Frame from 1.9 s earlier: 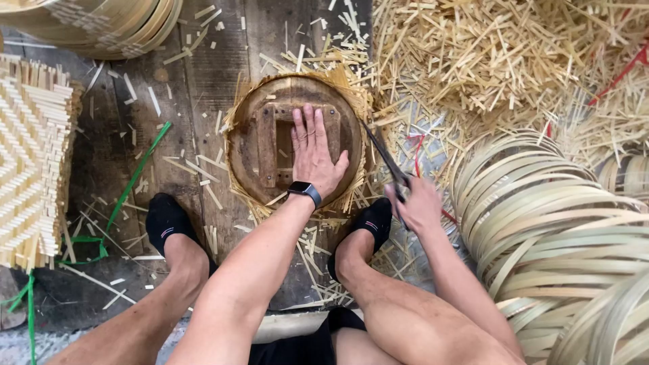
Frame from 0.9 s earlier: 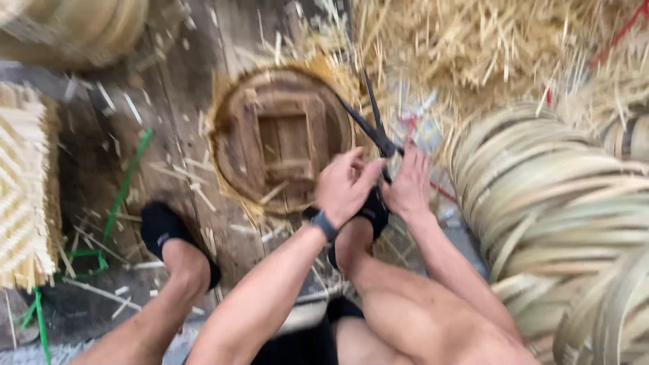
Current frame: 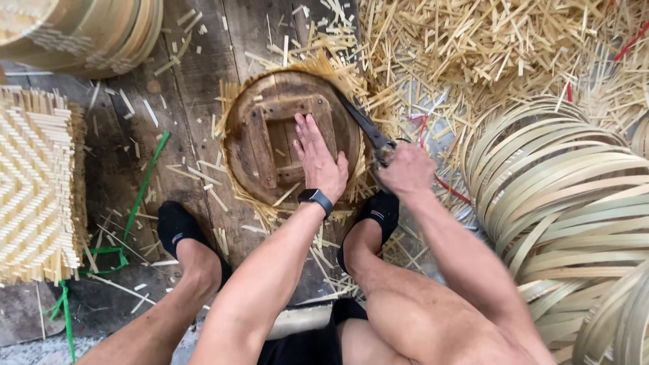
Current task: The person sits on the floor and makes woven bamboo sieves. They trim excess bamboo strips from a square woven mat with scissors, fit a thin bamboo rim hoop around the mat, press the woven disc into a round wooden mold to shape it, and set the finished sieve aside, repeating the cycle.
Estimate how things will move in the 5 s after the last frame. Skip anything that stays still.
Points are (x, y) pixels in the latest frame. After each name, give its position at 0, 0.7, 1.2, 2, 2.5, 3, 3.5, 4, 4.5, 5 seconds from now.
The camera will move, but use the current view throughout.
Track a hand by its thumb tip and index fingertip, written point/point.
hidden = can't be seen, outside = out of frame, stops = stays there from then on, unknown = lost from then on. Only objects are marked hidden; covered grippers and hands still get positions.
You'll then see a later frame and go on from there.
black metal scissors: (372, 134) (375, 118) (371, 114) (390, 127) (376, 123) (368, 114) (370, 109) (378, 115) (381, 118) (382, 119)
round wooden mold: (293, 140) (302, 145) (303, 149) (301, 149) stops
round woven bamboo sieve: (293, 140) (302, 145) (303, 149) (301, 149) stops
left hand: (340, 153)/(303, 115) (336, 178)/(322, 130) (316, 195)/(332, 149) (354, 151)/(309, 127) (353, 165)/(312, 131) (346, 183)/(319, 138) (323, 198)/(323, 150) (292, 202)/(320, 164) (336, 180)/(314, 127) (318, 198)/(326, 144)
right hand: (383, 162)/(401, 162) (393, 132)/(410, 126) (386, 137)/(407, 126) (412, 134)/(425, 137) (389, 149)/(407, 133) (389, 135)/(403, 122) (409, 127)/(414, 125) (406, 119)/(420, 125) (408, 129)/(418, 130) (407, 135)/(420, 137)

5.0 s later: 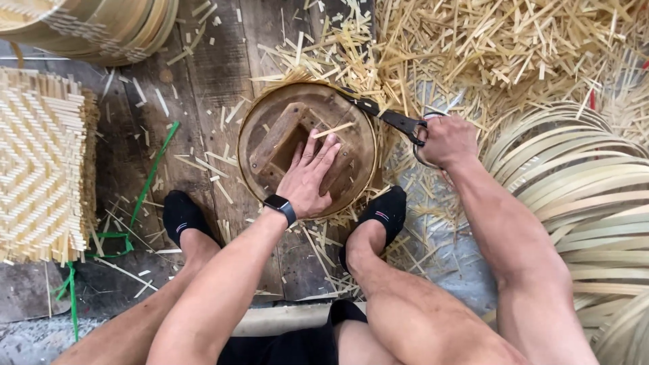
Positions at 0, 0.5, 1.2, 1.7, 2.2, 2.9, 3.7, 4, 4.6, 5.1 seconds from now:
black metal scissors: (396, 120) (401, 120) (376, 114) (378, 111) (403, 122) (417, 126) (411, 109) (378, 118) (437, 98) (437, 98)
left hand: (325, 196)/(337, 143) (333, 177)/(295, 130) (351, 183)/(322, 134) (337, 196)/(329, 142) (328, 191)/(328, 154) (337, 184)/(328, 138) (302, 197)/(331, 172) (294, 197)/(327, 182) (310, 69)/(305, 79) (335, 82)/(320, 81)
right hand: (420, 138)/(433, 140) (422, 136)/(437, 140) (398, 133)/(415, 122) (399, 135)/(418, 123) (411, 143)/(431, 133) (429, 151)/(441, 160) (426, 133)/(447, 132) (400, 133)/(417, 132) (405, 132)/(428, 119) (376, 142)/(377, 141)

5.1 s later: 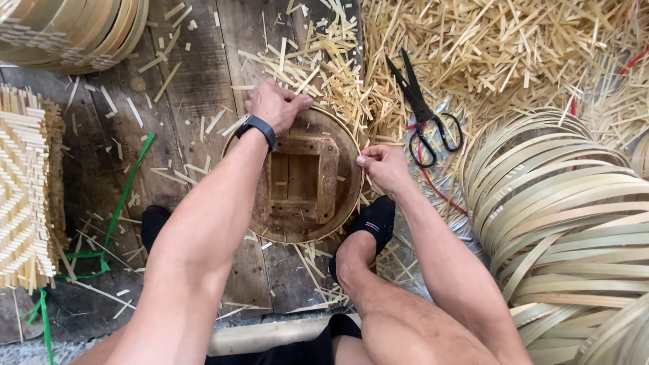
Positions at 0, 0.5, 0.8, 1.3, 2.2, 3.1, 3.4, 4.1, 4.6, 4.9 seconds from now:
round wooden mold: (294, 174) (290, 194) (289, 185) (298, 181) (291, 168) (304, 172) (326, 211) hidden hidden hidden
round woven bamboo sieve: (294, 174) (292, 192) (296, 181) (306, 175) (303, 159) (177, 91) (257, 131) (270, 133) (274, 121) (277, 121)
left hand: (312, 102)/(296, 101) (243, 150)/(237, 144) (242, 137)/(239, 135) (237, 187)/(234, 186) (244, 195)/(234, 197) outside/(40, 158) (138, 98)/(165, 119) (315, 248)/(302, 201) (276, 224)/(295, 206) (275, 226)/(294, 207)
right hand: (358, 160)/(359, 159) (444, 150)/(438, 153) (357, 182)/(364, 173) (366, 182)/(371, 178) (353, 170)/(365, 156) (358, 167)/(330, 163) (354, 182)/(340, 184) (357, 125)/(358, 122) (360, 136)/(363, 136) (372, 135)/(372, 133)

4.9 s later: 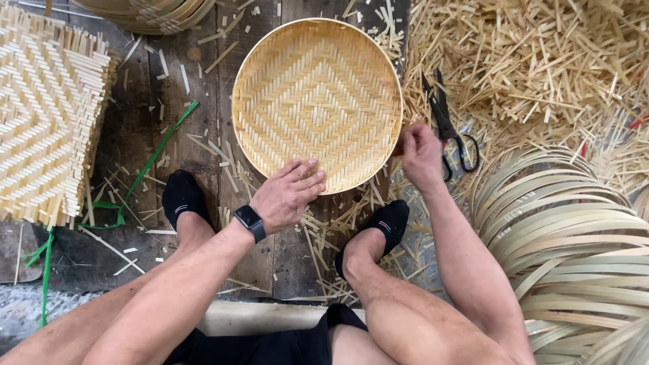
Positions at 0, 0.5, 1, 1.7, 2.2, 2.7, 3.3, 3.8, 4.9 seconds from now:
round woven bamboo sieve: (317, 105) outside outside outside hidden hidden hidden hidden hidden
square woven bamboo mat: (39, 117) (39, 117) (39, 117) outside outside (129, 114) (313, 121) (306, 124) (305, 115)
left hand: (304, 197)/(325, 183) (167, 11)/(197, 16) outside (96, 144)/(64, 128) outside (5, 45)/(20, 55) (246, 124)/(236, 119) (248, 135)/(242, 140) (302, 176)/(320, 139)
right hand: (405, 135)/(405, 134) (401, 176)/(400, 169) (397, 180)/(395, 175) (393, 178)/(392, 174) (391, 167)/(390, 166) (412, 150)/(425, 133) (370, 154)/(386, 139) (308, 170)/(312, 129) (302, 86)/(308, 23)

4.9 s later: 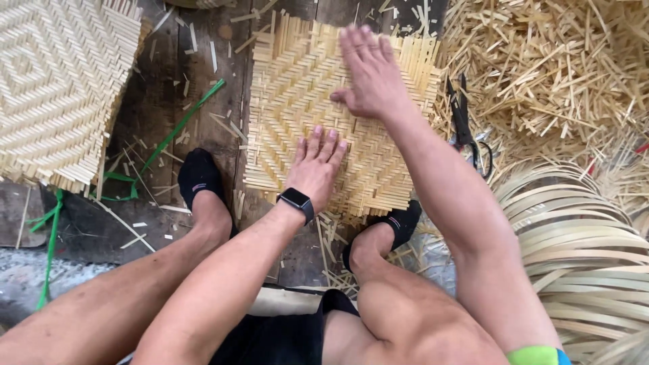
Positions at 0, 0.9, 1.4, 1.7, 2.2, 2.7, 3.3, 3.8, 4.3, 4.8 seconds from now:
square woven bamboo mat: (340, 117) (369, 115) (348, 123) (355, 132) (311, 171) stops
thin bamboo rim hoop: hidden outside outside (620, 355) (364, 115) (348, 125) (341, 97) (329, 104) (330, 116) (329, 117)
left hand: (323, 176)/(343, 140) (347, 188)/(358, 134) (343, 189)/(353, 140) (363, 186)/(363, 136) (246, 68)/(272, 78) (247, 89)/(250, 110) (236, 107)/(263, 121) (233, 105)/(241, 102) (253, 113)/(248, 106) (254, 112)/(250, 109)
right hand: (332, 86)/(345, 22) outside outside unknown

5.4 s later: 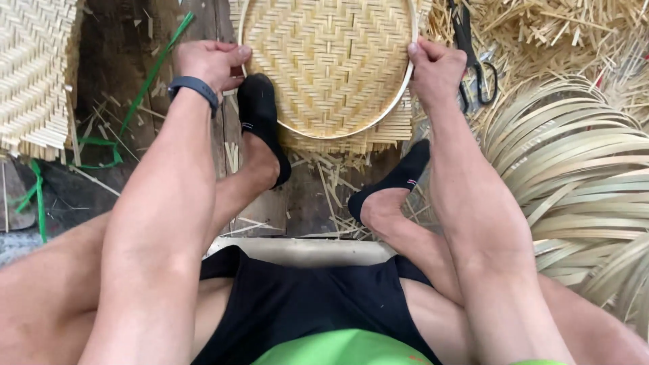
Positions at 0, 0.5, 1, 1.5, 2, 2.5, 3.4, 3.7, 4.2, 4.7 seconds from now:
round wooden mold: hidden hidden hidden hidden hidden hidden hidden (346, 31) (320, 75) (321, 80)
square woven bamboo mat: (327, 56) (327, 56) outside (337, 11) (338, 34) (341, 13) (349, 5) outside (325, 5) (342, 22)
thin bamboo rim hoop: (328, 51) (324, 51) (335, 47) (332, 71) (327, 76) (325, 57) (338, 42) (348, 31) (320, 75) (321, 80)
left hand: (245, 48)/(239, 49) (243, 51)/(234, 47) outside outside outside outside outside outside/(272, 16) (314, 91)/(277, 62) (303, 96)/(290, 54)
right hand: (411, 45)/(413, 35) (404, 54)/(413, 43) (297, 133)/(291, 90) outside (393, 13)/(385, 49) (396, 5)/(389, 41) (440, 0)/(425, 13) (451, 19)/(425, 23) (324, 52)/(338, 9) (346, 69)/(352, 19)

